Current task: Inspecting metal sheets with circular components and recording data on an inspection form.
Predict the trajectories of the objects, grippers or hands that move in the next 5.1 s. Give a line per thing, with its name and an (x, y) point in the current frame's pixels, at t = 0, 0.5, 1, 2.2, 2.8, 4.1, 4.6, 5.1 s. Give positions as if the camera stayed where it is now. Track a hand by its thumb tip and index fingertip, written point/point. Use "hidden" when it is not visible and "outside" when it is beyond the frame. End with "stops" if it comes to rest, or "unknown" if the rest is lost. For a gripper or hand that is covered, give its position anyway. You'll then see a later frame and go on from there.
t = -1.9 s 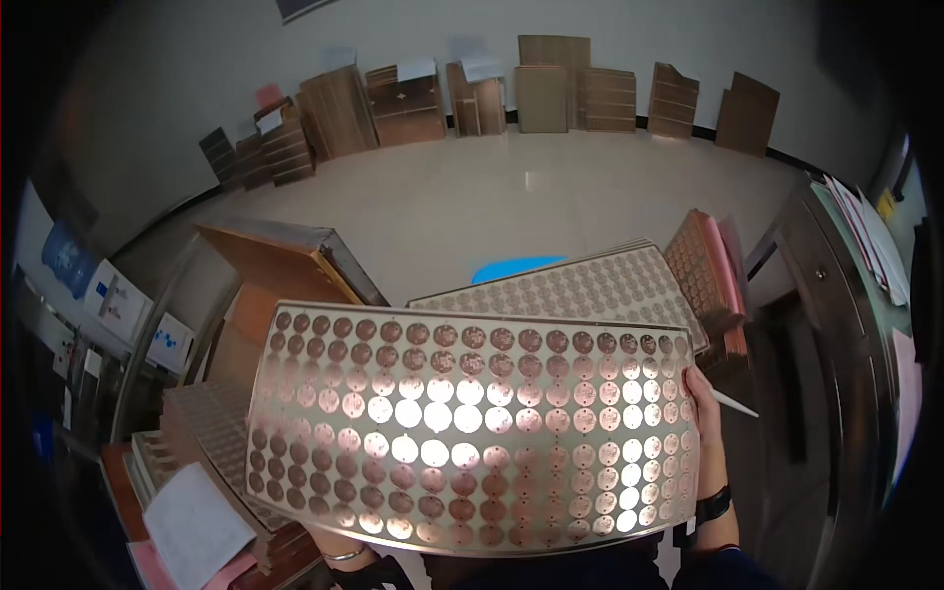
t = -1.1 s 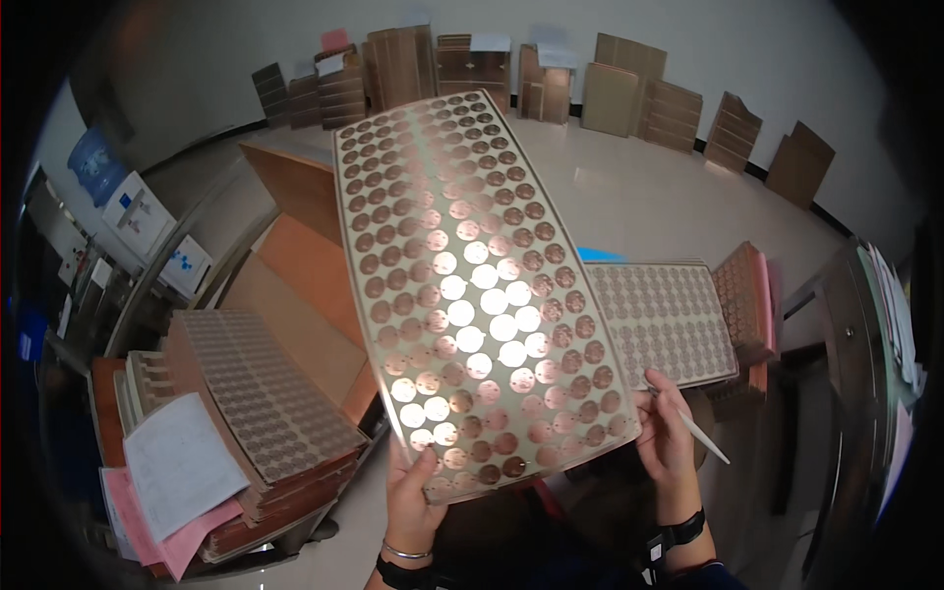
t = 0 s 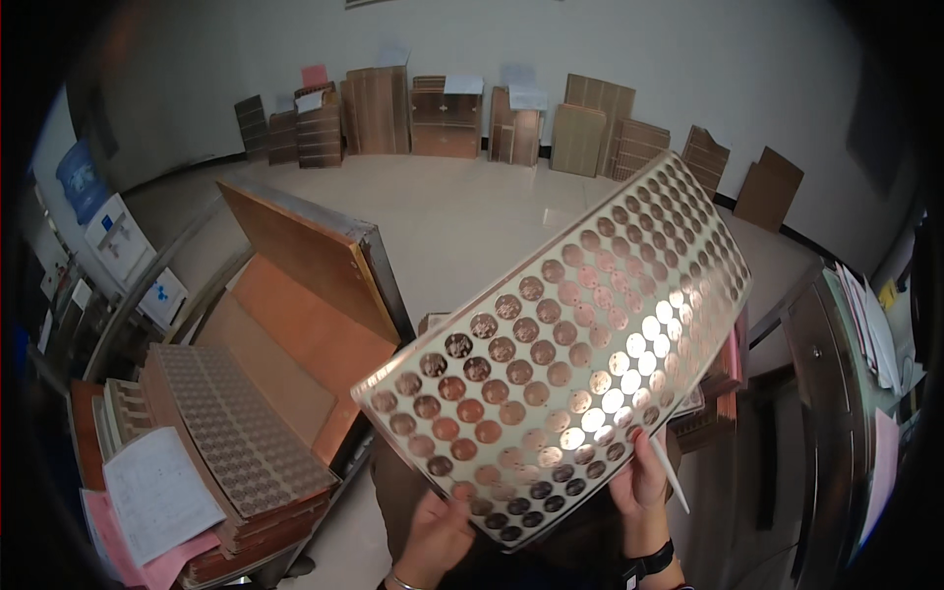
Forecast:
sheet with copper circles: (575, 354) (575, 399) (525, 378) (442, 422) (262, 366) (226, 425) stops
sheet with copper circles: (686, 401) (686, 401) (686, 401) (686, 401) (686, 401) (556, 365) (590, 358) (575, 306)
white pen: (670, 472) (759, 466) (719, 468) (708, 436) (360, 439) (669, 410) (724, 425) (640, 474)
left hand: (448, 491)/(449, 453) (398, 473)/(380, 430) (443, 494)/(441, 450) (346, 470)/(331, 430) (340, 497)/(329, 473) (423, 425)/(418, 409) (364, 439)/(364, 405) (473, 475)/(464, 416)
right hand: (647, 433)/(644, 396) (747, 422)/(737, 399) (708, 421)/(700, 400) (663, 413)/(646, 401) (331, 411)/(345, 423) (688, 398)/(691, 381) (721, 409)/(717, 400) (620, 419)/(605, 402)

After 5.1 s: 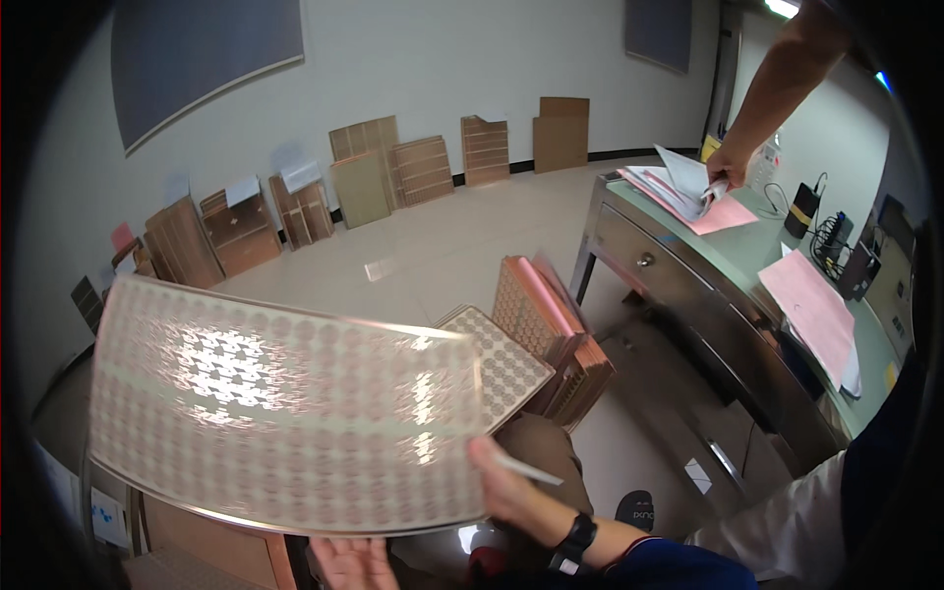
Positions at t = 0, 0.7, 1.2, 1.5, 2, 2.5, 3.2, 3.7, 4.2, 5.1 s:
sheet with copper circles: (280, 417) (300, 434) (327, 402) (350, 448) (358, 478) (361, 470) (375, 482) (377, 481) (415, 515) (401, 484)
white pen: (527, 471) (527, 451) (483, 498) (579, 417) (614, 410) (612, 415) (616, 409) (600, 416) hidden hidden
left hand: (347, 555)/(318, 513) (328, 565)/(321, 538) (327, 568)/(325, 539) (316, 573)/(306, 552) (295, 586)/(291, 567) (287, 589)/(282, 571) outside/(278, 583) outside/(266, 586) outside/(256, 574) (355, 585)/(348, 554)
right hand: (469, 440)/(454, 430) (469, 450)/(443, 442) (425, 490)/(410, 463) (530, 384)/(512, 374) (566, 378)/(552, 360) (562, 386)/(544, 365) (561, 394)/(539, 401) (545, 398)/(528, 400) unknown

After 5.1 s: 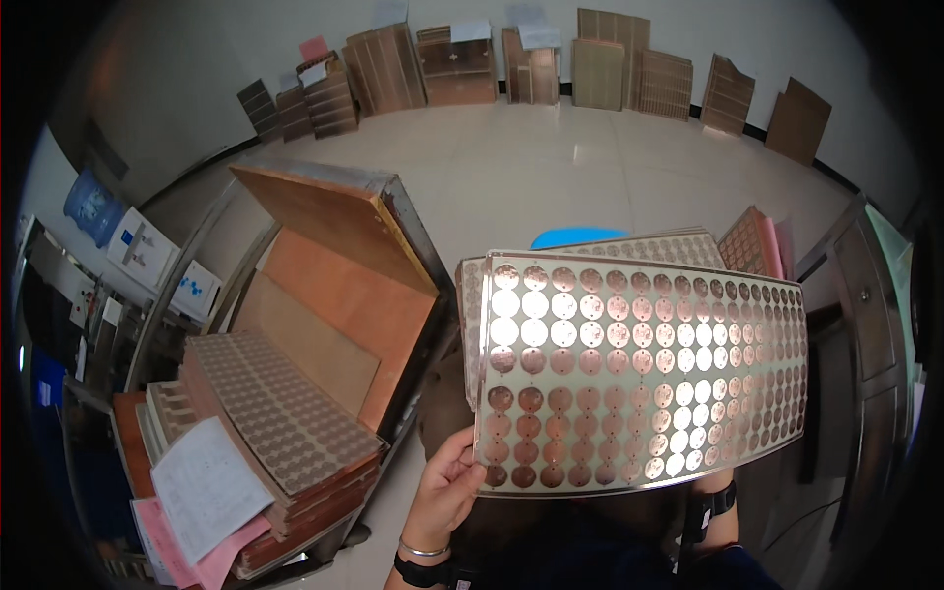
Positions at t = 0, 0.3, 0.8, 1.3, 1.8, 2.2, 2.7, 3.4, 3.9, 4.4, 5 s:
sheet with copper circles: (649, 378) (647, 382) (621, 374) (566, 378) (543, 372) (524, 376) (546, 372) (555, 372) (540, 375) (559, 369) (559, 374)
white pen: hidden hidden hidden hidden (776, 409) (774, 409) (771, 410) (763, 403) (761, 398) (760, 393) (753, 388)
left hand: (480, 467)/(485, 426) (483, 471)/(484, 433) (474, 457)/(470, 425) (394, 449)/(402, 426) (357, 451)/(369, 430) (358, 451)/(366, 430) (362, 448)/(370, 433) (361, 450)/(374, 426) (365, 448)/(378, 428) (364, 446)/(375, 426) (361, 445)/(368, 433)

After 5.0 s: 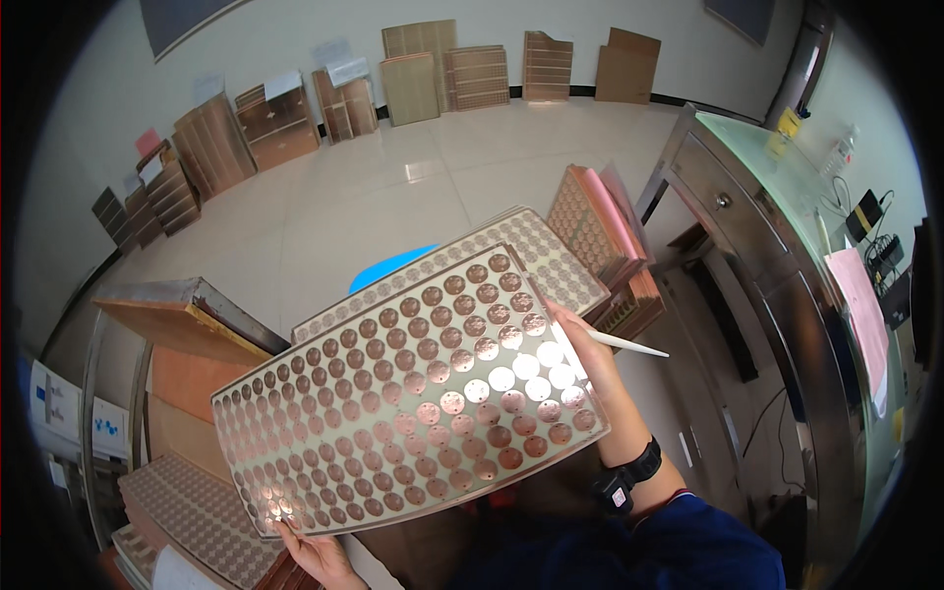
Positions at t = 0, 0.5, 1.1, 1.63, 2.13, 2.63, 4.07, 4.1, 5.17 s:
sheet with copper circles: (409, 404) (341, 418) (299, 437) (242, 461) (151, 449) (155, 541) (147, 489) stops
sheet with copper circles: (494, 240) (494, 240) (494, 240) (494, 240) (494, 240) (494, 240) (405, 295) (403, 294) (228, 329)
white pen: (627, 345) (634, 340) (635, 334) (641, 328) (388, 385) (324, 545) hidden hidden (510, 344)
left hand: (280, 522)/(281, 509) (277, 523)/(280, 495) (334, 516)/(313, 479) (298, 510)/(283, 479) (275, 531)/(262, 510) (360, 537)/(369, 512) (279, 423)/(283, 398) (271, 422)/(275, 397) (270, 448)/(267, 424)
right hand: (561, 312)/(540, 300) (576, 314)/(559, 304) (604, 316)/(596, 305) (593, 313)/(578, 296) (322, 371)/(318, 366) (300, 543)/(276, 532) (626, 273)/(623, 263) (631, 274)/(624, 265) (450, 328)/(435, 322)

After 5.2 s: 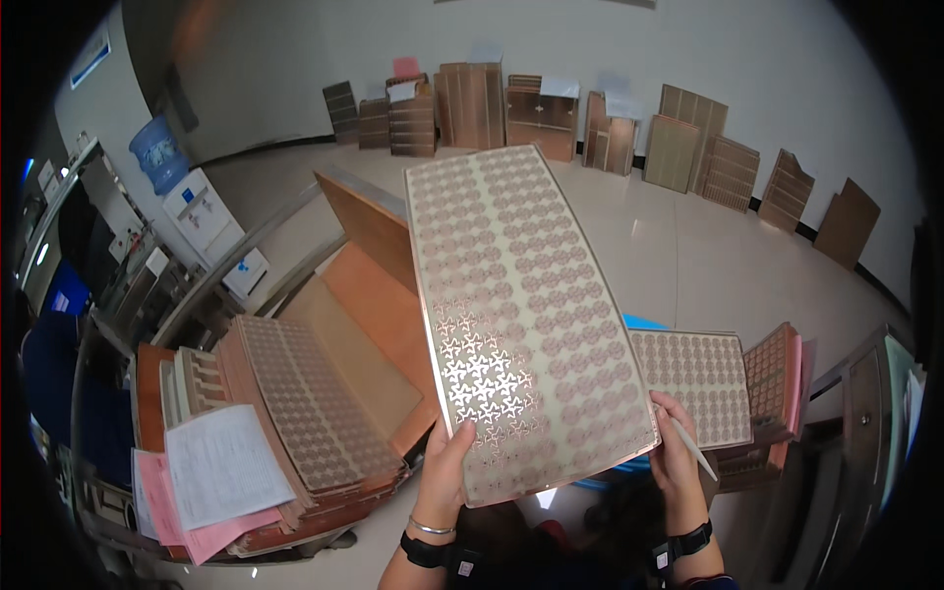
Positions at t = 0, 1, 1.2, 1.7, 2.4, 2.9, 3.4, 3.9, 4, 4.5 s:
sheet with copper circles: (524, 317) (645, 324) (660, 327) (630, 399) (655, 420) (667, 459) (579, 443) (557, 314) (548, 318) (547, 324)
white pen: (692, 447) (730, 452) (702, 475) (810, 481) (805, 487) (794, 483) (785, 480) (690, 470) (690, 472) (718, 462)
left hand: (470, 421)/(470, 395) (442, 419)/(475, 391) (484, 432)/(501, 403) (425, 422)/(434, 417) (401, 423)/(410, 418) (332, 408)/(336, 393) (354, 407)/(366, 380) (530, 447)/(532, 414) (516, 446)/(520, 417) (479, 439)/(480, 406)
right hand: (662, 410)/(650, 398) (701, 402)/(688, 380) (683, 428)/(679, 391) (806, 428)/(799, 403) (794, 442)/(780, 431) (808, 432)/(803, 413) (757, 442)/(746, 425) (663, 429)/(652, 400) (664, 428)/(653, 401) (688, 421)/(676, 400)

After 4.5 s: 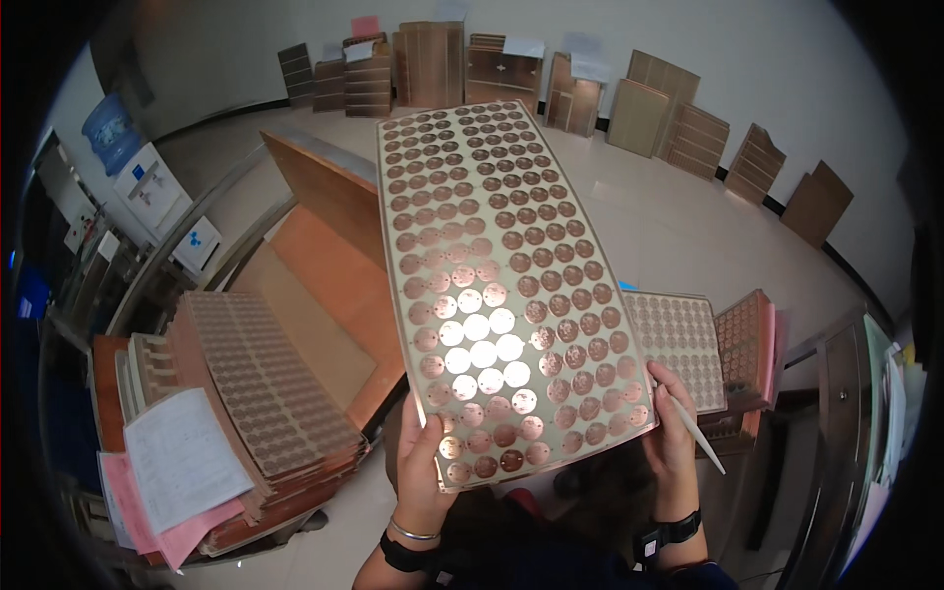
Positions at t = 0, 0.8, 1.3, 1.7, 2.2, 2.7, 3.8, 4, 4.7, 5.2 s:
sheet with copper circles: (506, 283) (526, 291) (572, 288) (567, 337) (551, 333) (522, 314) (484, 330) (470, 329) (375, 305) (261, 381)
white pen: (696, 434) (709, 438) (669, 437) (766, 421) (759, 430) (745, 436) (720, 466) (713, 472) (583, 369) (371, 463)
left hand: (436, 415)/(434, 377) (420, 431)/(416, 384) (454, 434)/(451, 387) (388, 416)/(380, 379) (371, 423)/(399, 389) (430, 424)/(435, 385) (343, 415)/(360, 389) (338, 417)/(354, 393) (301, 422)/(285, 408) (399, 451)/(411, 432)
right hand: (662, 389)/(648, 367) (663, 399)/(633, 375) (644, 390)/(636, 346) (751, 361)/(745, 335) (747, 373)/(742, 349) (722, 388)/(716, 366) (674, 450)/(648, 429) (663, 460)/(639, 444) (530, 333)/(522, 324) (353, 444)/(339, 422)

